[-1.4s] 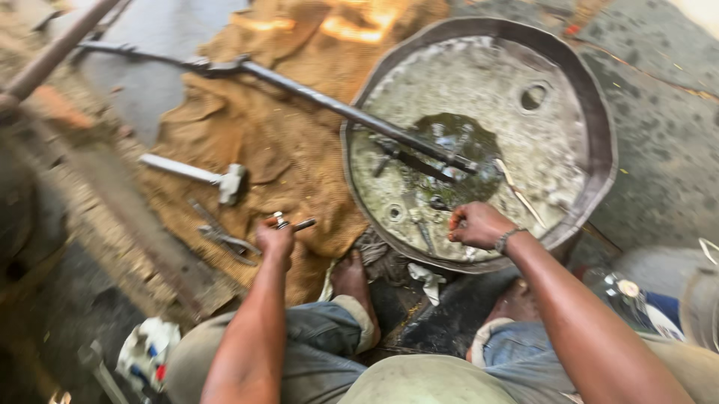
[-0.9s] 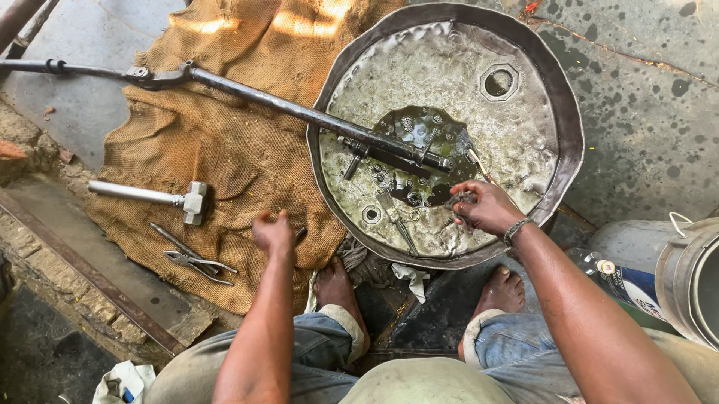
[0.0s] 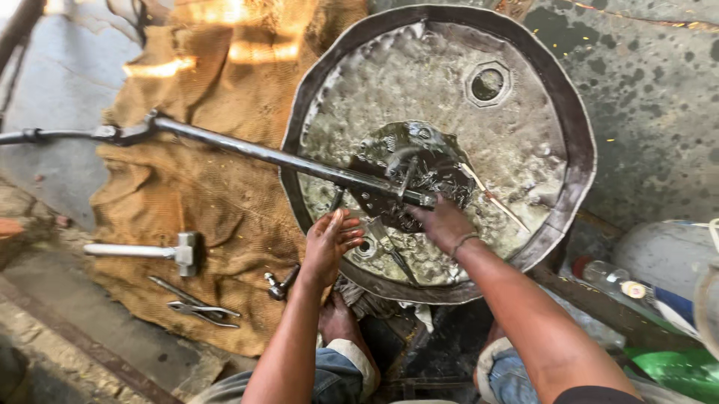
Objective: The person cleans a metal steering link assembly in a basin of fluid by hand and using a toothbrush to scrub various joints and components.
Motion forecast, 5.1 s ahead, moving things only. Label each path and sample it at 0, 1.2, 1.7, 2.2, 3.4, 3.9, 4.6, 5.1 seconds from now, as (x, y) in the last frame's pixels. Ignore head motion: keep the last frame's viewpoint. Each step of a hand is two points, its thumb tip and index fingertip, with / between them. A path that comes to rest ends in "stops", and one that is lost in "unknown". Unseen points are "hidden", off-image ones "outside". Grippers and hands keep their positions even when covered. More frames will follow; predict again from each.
long black steering link: (219, 140) (202, 151) (212, 152) (204, 150) (215, 160) (203, 175) (206, 173) (194, 169)
small dark rag: (440, 199) (408, 210) (410, 170) (404, 202) (460, 193) (420, 218) (431, 251) (422, 255)
left hand: (338, 215)/(348, 213) (384, 196)/(410, 195) (374, 185)/(401, 192) (386, 197)/(394, 202) (352, 203)/(389, 208) (376, 210)/(407, 208) (378, 207)/(400, 210) (384, 209)/(404, 219)
right hand: (416, 213)/(433, 219) (416, 212)/(405, 199) (400, 172)/(408, 163) (406, 209)/(406, 204) (465, 201)/(455, 184) (413, 227)/(410, 215) (426, 251)/(419, 243) (429, 241)/(429, 257)

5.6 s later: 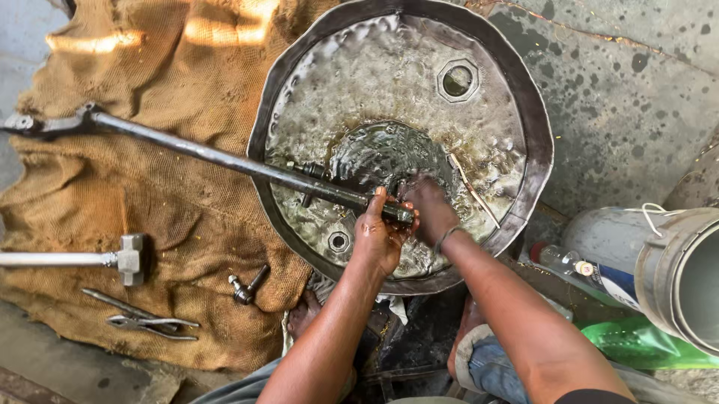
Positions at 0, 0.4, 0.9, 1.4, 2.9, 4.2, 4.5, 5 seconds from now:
cream toothbrush: (473, 191) (473, 191) (473, 191) (473, 191) (432, 211) (413, 214) (410, 212) (433, 212)
small dark rag: (409, 187) (426, 231) (420, 230) (431, 219) (437, 240) stops
right hand: (426, 215)/(414, 181) (424, 215)/(423, 211) (413, 228)/(414, 223) (449, 210)/(446, 210) (456, 227)/(446, 217) (434, 217)/(421, 212) (422, 219)/(423, 218) (443, 216)/(440, 211)

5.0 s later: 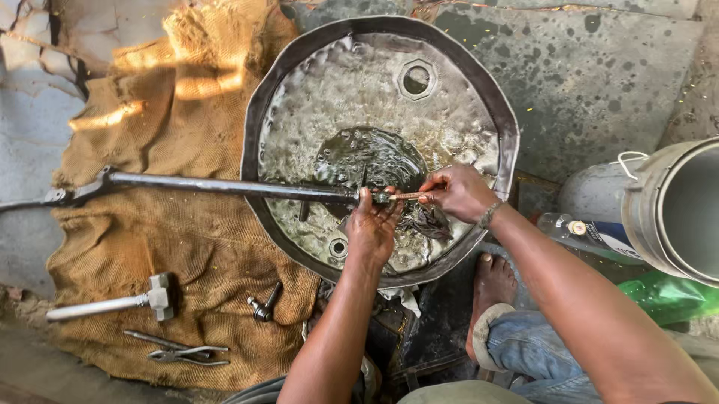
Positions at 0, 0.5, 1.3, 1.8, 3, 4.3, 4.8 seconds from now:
cream toothbrush: (413, 195) (416, 198) (408, 195) (411, 190) (411, 189) (413, 186) (398, 202)
left hand: (364, 190)/(375, 196) (355, 188)/(370, 194) (360, 188)/(372, 193) (360, 190)/(374, 194) (348, 202)/(357, 201) (332, 199)/(367, 202) (329, 198)/(369, 199)
right hand: (427, 198)/(424, 194) (427, 196)/(426, 206) (427, 200)/(418, 196) (438, 192)/(437, 188) (427, 196)/(419, 201) (429, 194)/(423, 192) (421, 217)/(414, 207)

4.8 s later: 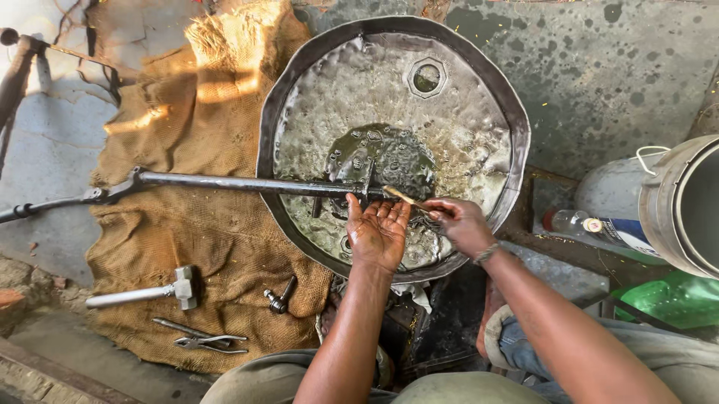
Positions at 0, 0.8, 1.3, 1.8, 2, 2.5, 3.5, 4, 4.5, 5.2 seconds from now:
cream toothbrush: (413, 202) (423, 203) (434, 201) (419, 206) (429, 179) (412, 209) (409, 219) (416, 229) (409, 220) (413, 210)
right hand: (437, 217)/(430, 207) (443, 219)/(433, 207) (449, 213)/(440, 203) (439, 219)/(430, 209) (452, 210)/(440, 198) (433, 249)/(422, 218) (423, 247)/(415, 219) (425, 254)/(421, 230) (424, 256)/(419, 229) (434, 233)/(423, 207)

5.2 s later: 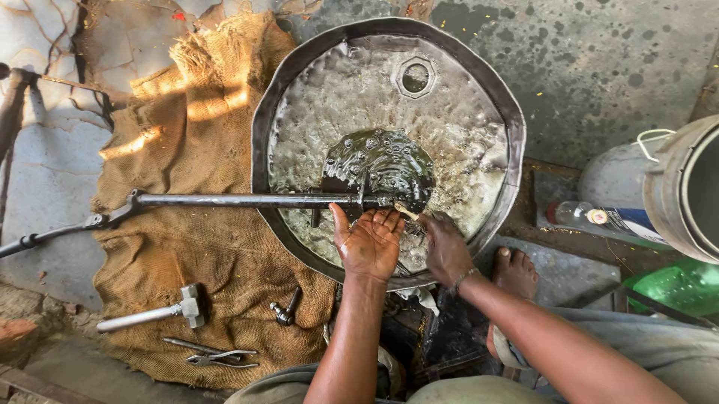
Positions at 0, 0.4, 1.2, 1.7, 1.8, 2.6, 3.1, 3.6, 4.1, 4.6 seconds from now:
cream toothbrush: (412, 214) (421, 187) (407, 211) (407, 222) (404, 228) (399, 205) (406, 222) (407, 206) (398, 204) (417, 219)
right hand: (436, 236)/(422, 211) (437, 209)/(429, 188) (410, 226)/(403, 212) (416, 244)/(411, 223) (406, 238)/(399, 221) (411, 225)/(402, 201) (408, 236)/(404, 219) (439, 216)/(424, 203) (405, 216)/(398, 199) (418, 227)/(412, 203)

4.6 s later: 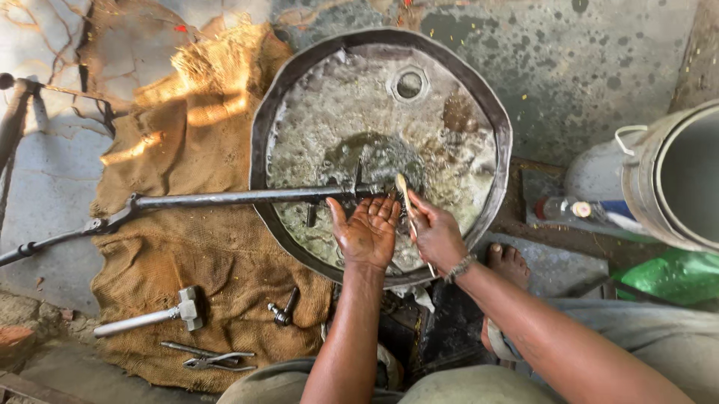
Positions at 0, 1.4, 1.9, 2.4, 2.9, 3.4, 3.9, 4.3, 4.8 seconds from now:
long black steering link: (204, 199) (202, 199) (202, 201) (202, 194) (204, 200) (205, 202) (206, 202) (212, 197) (219, 190)
cream toothbrush: (410, 214) (401, 193) (401, 196) (408, 191) (401, 201) (407, 198) (396, 202) (405, 202) (400, 190)
left hand: (326, 202)/(371, 201) (323, 205)/(372, 204) (321, 205)/(373, 203) (321, 205)/(372, 203) (321, 207)/(373, 204) (321, 208)/(370, 207) (322, 208)/(371, 206) (322, 205)/(373, 203) (312, 199)/(365, 197)
right hand: (410, 221)/(405, 199) (416, 202)/(398, 189) (417, 208)/(403, 195) (419, 205)/(409, 194) (414, 210)/(403, 203) (419, 207)/(406, 196) (413, 209)/(403, 200) (413, 209)/(404, 199) (403, 201)/(394, 192)

